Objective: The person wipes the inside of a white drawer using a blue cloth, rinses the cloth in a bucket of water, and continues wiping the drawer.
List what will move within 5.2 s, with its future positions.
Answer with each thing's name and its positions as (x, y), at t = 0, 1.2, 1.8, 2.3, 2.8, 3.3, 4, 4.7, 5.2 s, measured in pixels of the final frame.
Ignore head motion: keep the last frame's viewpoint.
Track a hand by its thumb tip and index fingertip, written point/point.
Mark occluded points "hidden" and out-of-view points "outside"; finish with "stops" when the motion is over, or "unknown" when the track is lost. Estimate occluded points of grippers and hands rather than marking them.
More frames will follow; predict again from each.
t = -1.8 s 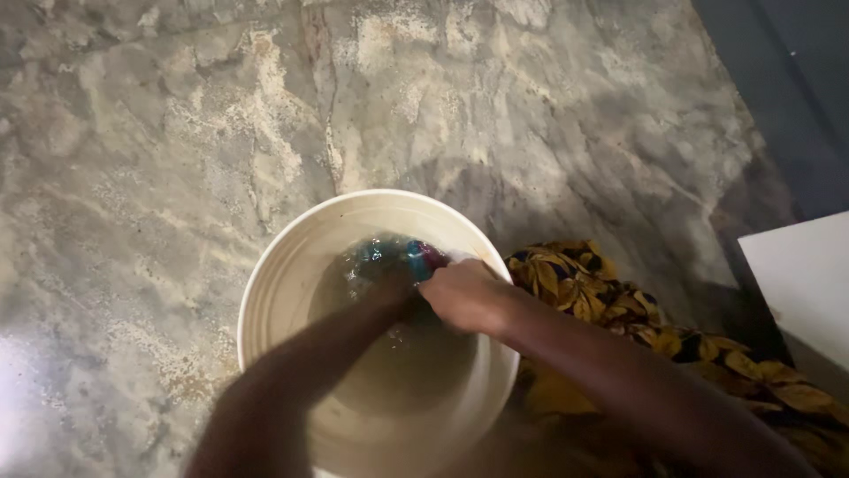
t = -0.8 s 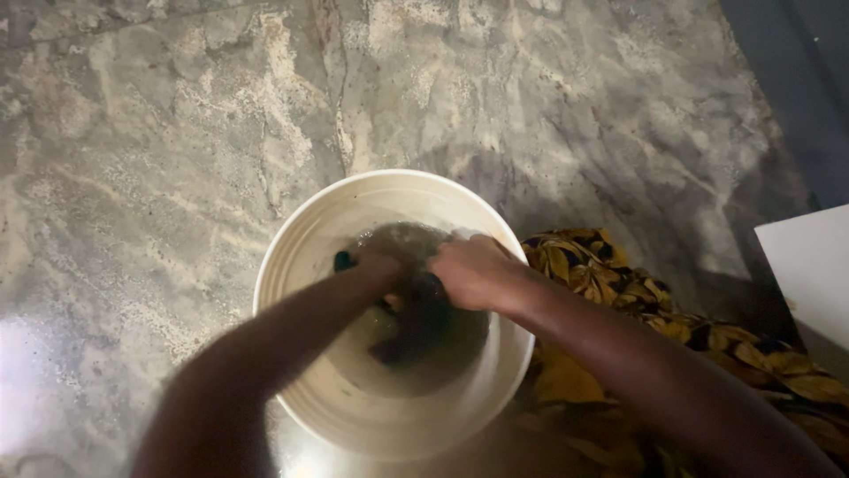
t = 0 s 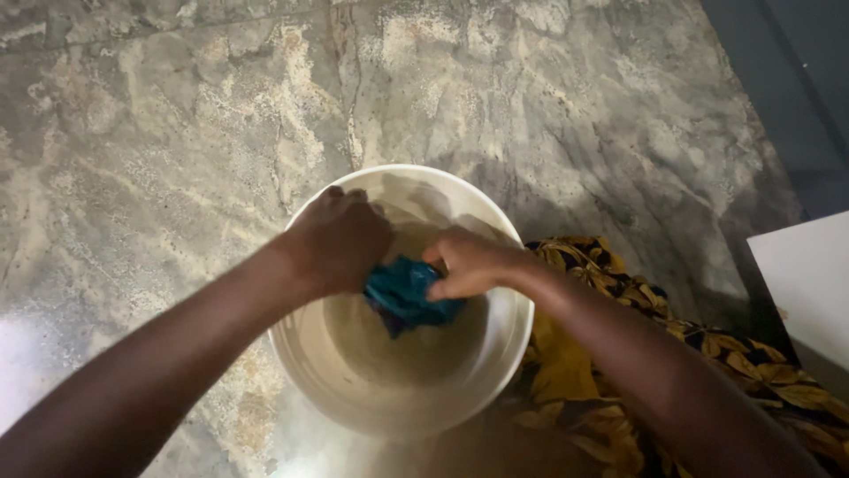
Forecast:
blue and purple cloth: (409, 292) (396, 253) (434, 236) (398, 290) (407, 284) (390, 257) (412, 295) (418, 221) (407, 285)
left hand: (356, 274)/(360, 257) (382, 203)/(380, 230) (396, 280)/(390, 254) (374, 271)/(387, 263) (391, 270)/(391, 271) (389, 214)/(382, 220) (407, 282)/(400, 279) (370, 201)/(367, 192) (411, 268)/(408, 263)
right hand: (431, 297)/(425, 261) (405, 275)/(397, 202) (492, 180)/(473, 173) (447, 264)/(433, 260) (440, 276)/(435, 267) (438, 264)/(428, 227) (453, 287)/(447, 283) (436, 226)/(437, 197) (437, 294)/(440, 280)

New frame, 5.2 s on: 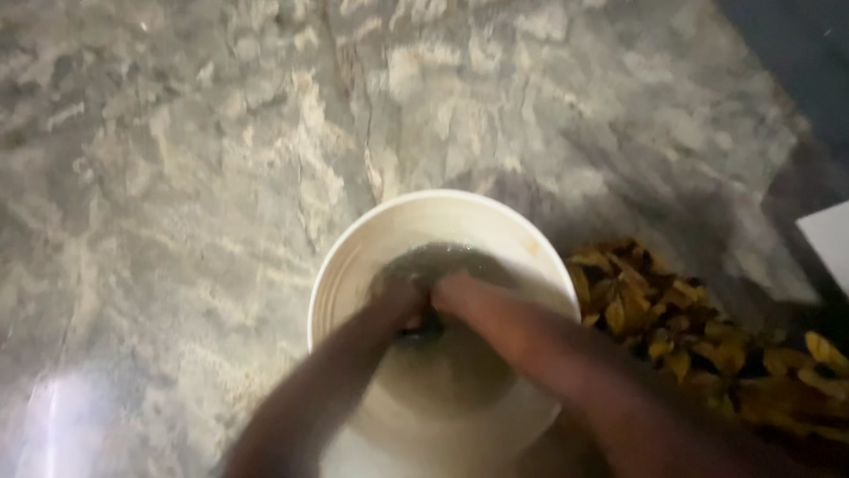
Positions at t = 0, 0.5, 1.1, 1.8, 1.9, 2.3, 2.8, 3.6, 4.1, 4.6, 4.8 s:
blue and purple cloth: (424, 319) (422, 319) (435, 293) (424, 311) (412, 296) (429, 298) (454, 261) (439, 304) (460, 249) (414, 290) (425, 305)
left hand: (428, 300)/(425, 294) (416, 329)/(415, 323) (389, 281)/(376, 291) (400, 307)/(394, 297) (405, 296)/(400, 285) (418, 338)/(428, 267) (418, 335)/(398, 315) (361, 176)/(404, 212) (371, 241)/(460, 274) (434, 267)/(445, 269) (442, 307)/(449, 288)
right hand: (455, 326)/(458, 311) (457, 323)/(459, 315) (451, 275)/(445, 273) (413, 293)/(401, 285) (419, 302)/(399, 292) (434, 286)/(408, 273) (498, 200)/(483, 193) (442, 294)/(399, 234) (501, 220)/(466, 159) (464, 368)/(422, 361) (484, 316)/(423, 261)

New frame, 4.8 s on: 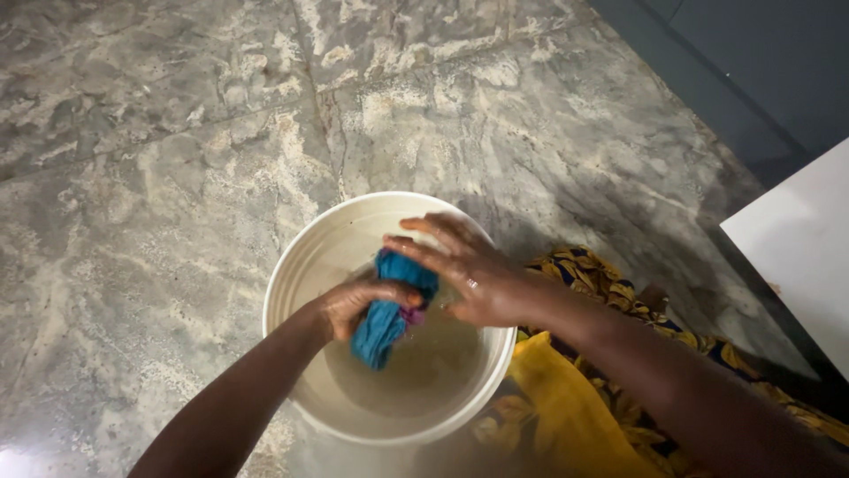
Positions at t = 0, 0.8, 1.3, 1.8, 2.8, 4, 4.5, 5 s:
blue and purple cloth: (394, 303) (406, 288) (406, 275) (372, 302) (415, 267) (427, 286) (430, 291) (431, 296)
left hand: (408, 301)/(417, 290) (404, 306)/(385, 221) (397, 275)/(396, 244) (402, 307)/(401, 309) (404, 271)/(406, 226) (425, 286)/(406, 253) (422, 288)/(413, 252) (427, 293)/(417, 260)
right hand: (443, 302)/(385, 243) (427, 305)/(431, 292) (404, 303)/(415, 299) (412, 286)/(367, 259) (433, 286)/(427, 274) (448, 297)/(435, 263) (449, 298)/(452, 287) (452, 318)/(459, 299)

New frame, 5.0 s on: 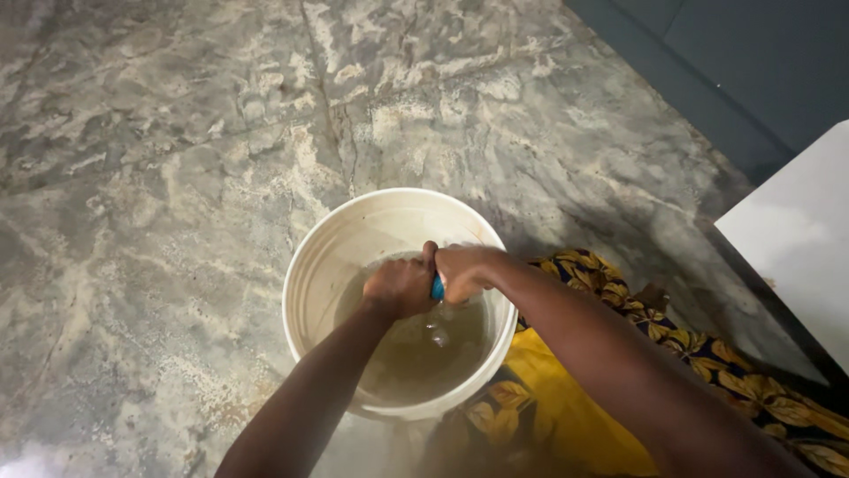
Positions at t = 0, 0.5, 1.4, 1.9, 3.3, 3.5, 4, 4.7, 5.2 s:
blue and purple cloth: (438, 287) (406, 249) (840, 163) outside outside outside outside outside outside
left hand: (434, 285)/(425, 253) (393, 263)/(405, 213) (805, 153)/(771, 142) outside outside outside outside outside outside
right hand: (458, 308)/(465, 290) (393, 277)/(402, 237) (842, 204)/outside outside outside outside outside outside outside

